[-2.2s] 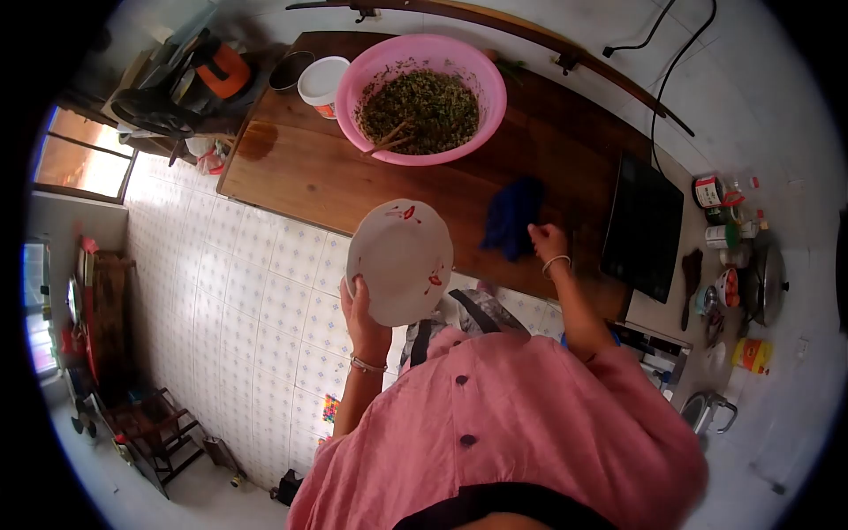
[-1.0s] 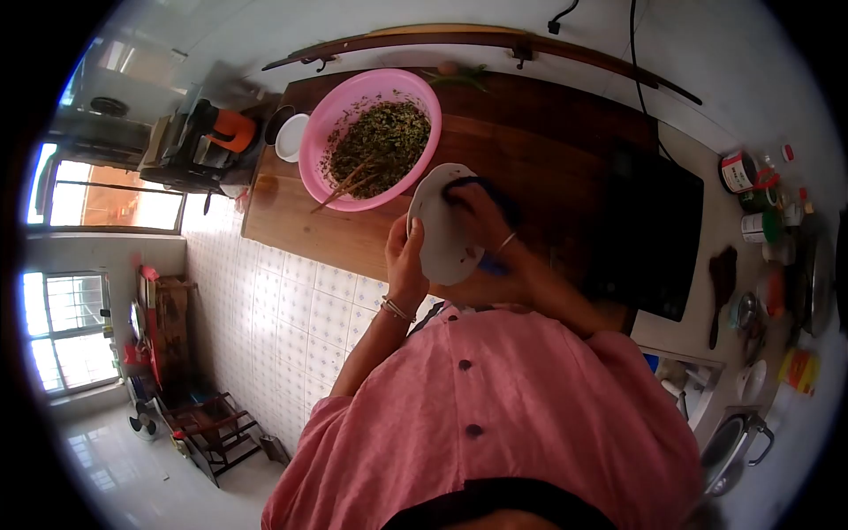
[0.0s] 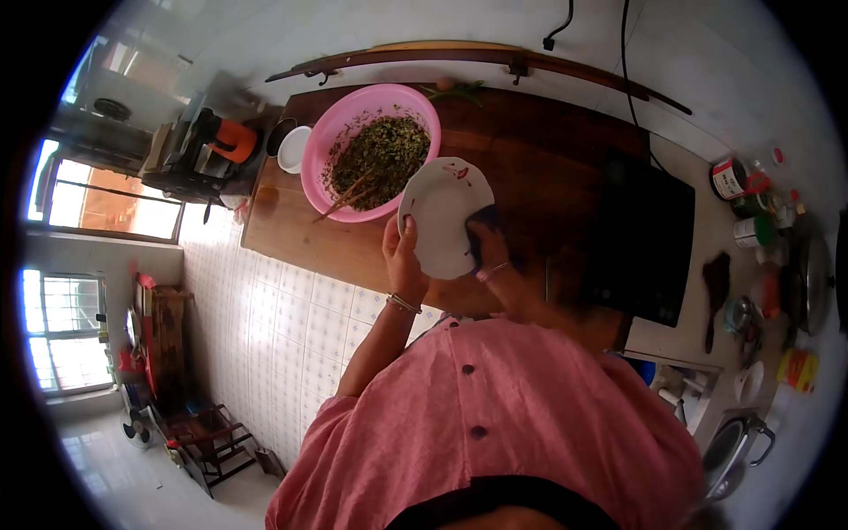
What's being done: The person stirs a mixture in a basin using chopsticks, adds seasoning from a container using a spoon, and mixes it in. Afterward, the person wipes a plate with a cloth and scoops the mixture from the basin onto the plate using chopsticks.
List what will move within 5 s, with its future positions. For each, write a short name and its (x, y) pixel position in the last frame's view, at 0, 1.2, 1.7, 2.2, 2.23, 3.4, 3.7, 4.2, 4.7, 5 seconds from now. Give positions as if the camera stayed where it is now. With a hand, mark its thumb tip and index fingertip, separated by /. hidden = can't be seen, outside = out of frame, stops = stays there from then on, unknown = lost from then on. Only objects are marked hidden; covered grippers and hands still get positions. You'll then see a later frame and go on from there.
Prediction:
white plate with red floral pattern: (445, 217) (449, 219) (400, 281) (421, 264) (420, 262) (422, 246) stops
dark blue cloth: (484, 232) (495, 252) (472, 224) (488, 191) stops
pink plastic basin: (371, 152) (371, 152) (371, 152) (371, 152) (371, 152) (371, 154) (360, 145) (277, 198) (289, 257) (294, 261)
pair of wooden chopsticks: (344, 197) (344, 197) (344, 197) (344, 197) (344, 197) (389, 155) (395, 148) (336, 250) (352, 285) (366, 287)
left hand: (409, 219)/(415, 209) (425, 237)/(407, 217) (374, 299)/(373, 286) (390, 277)/(396, 270) (389, 275)/(394, 267) (311, 177)/(315, 174) (304, 162)/(303, 153) (238, 227)/(231, 223) (258, 297)/(252, 304) (262, 303)/(256, 309)
right hand: (468, 221)/(469, 214) (470, 259)/(468, 251) (477, 255)/(465, 236) (477, 174)/(470, 159) (461, 175)/(454, 161) (373, 142)/(382, 147) (374, 138)/(378, 140) (320, 250)/(315, 241) (345, 290)/(342, 285) (357, 293)/(356, 287)

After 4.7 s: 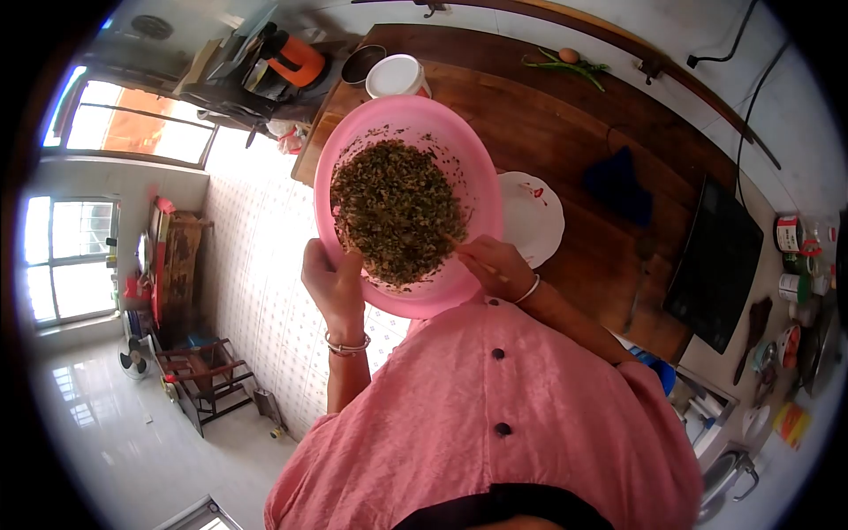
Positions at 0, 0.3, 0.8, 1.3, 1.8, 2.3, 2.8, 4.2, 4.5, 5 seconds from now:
pink plastic basin: (408, 205) (418, 213) (426, 217) (435, 213) (430, 216) (430, 218) (424, 221) (424, 218) (424, 219) (416, 225)
pair of wooden chopsticks: (466, 252) (486, 259) (534, 258) (455, 220) (477, 231) (512, 244) (534, 255) (564, 236) (573, 227) (514, 207)
left hand: (350, 251)/(341, 259) (359, 260)/(349, 268) (369, 261)/(358, 266) (376, 264)/(360, 274) (374, 271)/(360, 281) (378, 272)/(366, 281) (373, 275)/(366, 280) (376, 276)/(364, 287) (378, 277)/(369, 284) (372, 285)/(356, 297)
right hand: (465, 259)/(462, 251) (484, 265)/(482, 258) (533, 261)/(529, 251) (451, 237)/(454, 231) (471, 250)/(480, 249) (513, 264)/(508, 255) (536, 254)/(533, 247) (569, 229)/(563, 232) (584, 214)/(574, 219) (516, 197)/(514, 195)

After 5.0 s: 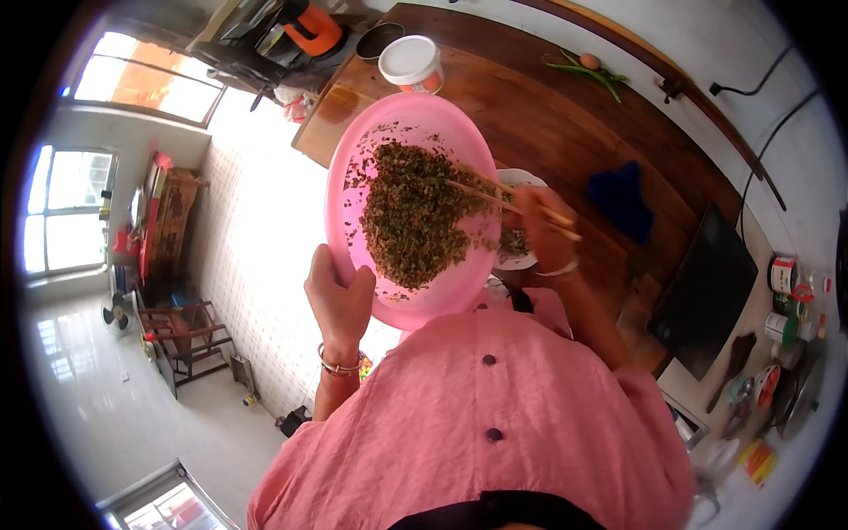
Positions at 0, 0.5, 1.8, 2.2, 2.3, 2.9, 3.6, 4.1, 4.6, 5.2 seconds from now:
pair of wooden chopsticks: (514, 205) (461, 223) (574, 243) (588, 238) (589, 237) (472, 258) (515, 261) (561, 237) (568, 243) (508, 160)
left hand: (359, 267)/(342, 277) (364, 271)/(346, 282) (370, 266)/(358, 274) (368, 266)/(356, 274) (368, 266)/(356, 273) (363, 276)/(350, 284) (359, 274)/(348, 281) (369, 265)/(361, 269) (366, 267)/(356, 270) (361, 291)/(350, 298)
right hand: (518, 196)/(516, 193) (451, 236)/(459, 231) (583, 234)/(571, 235) (600, 226)/(587, 228) (602, 226)/(589, 228) (472, 266)/(471, 260) (508, 265)/(506, 256) (570, 227)/(560, 231) (566, 241)/(565, 233) (509, 144)/(500, 154)

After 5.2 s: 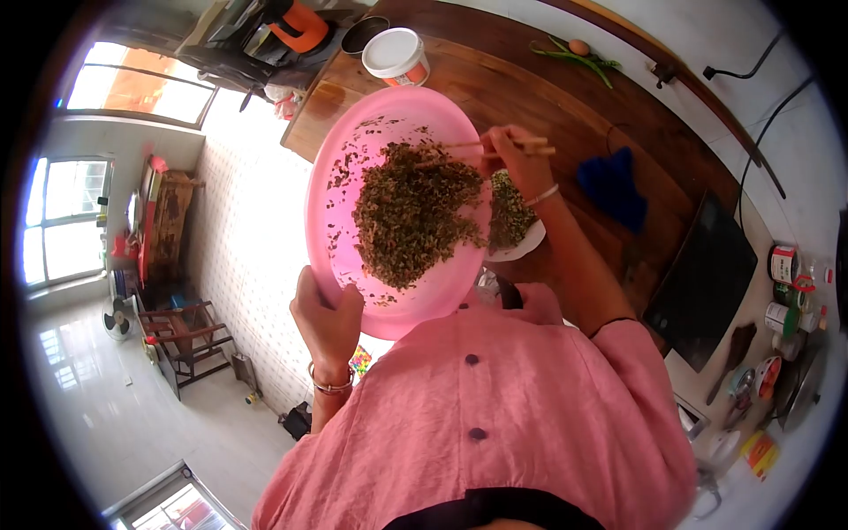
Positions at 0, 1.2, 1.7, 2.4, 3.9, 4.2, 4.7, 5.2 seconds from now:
pair of wooden chopsticks: (493, 148) (508, 237) (540, 240) (573, 236) (489, 256) (509, 253) (558, 235) (575, 220)
left hand: (344, 286)/(333, 294) (351, 274)/(340, 284) (351, 273)/(341, 280) (346, 269)/(337, 270) (342, 278)/(332, 281) (342, 277)/(332, 283) (345, 270)/(337, 273) (344, 267)/(335, 270)
right hand: (493, 132)/(485, 143) (504, 249)/(504, 240) (551, 243)/(544, 244) (581, 234)/(576, 232) (488, 263)/(486, 254) (507, 258)/(505, 251) (566, 223)/(553, 227) (586, 210)/(572, 212)

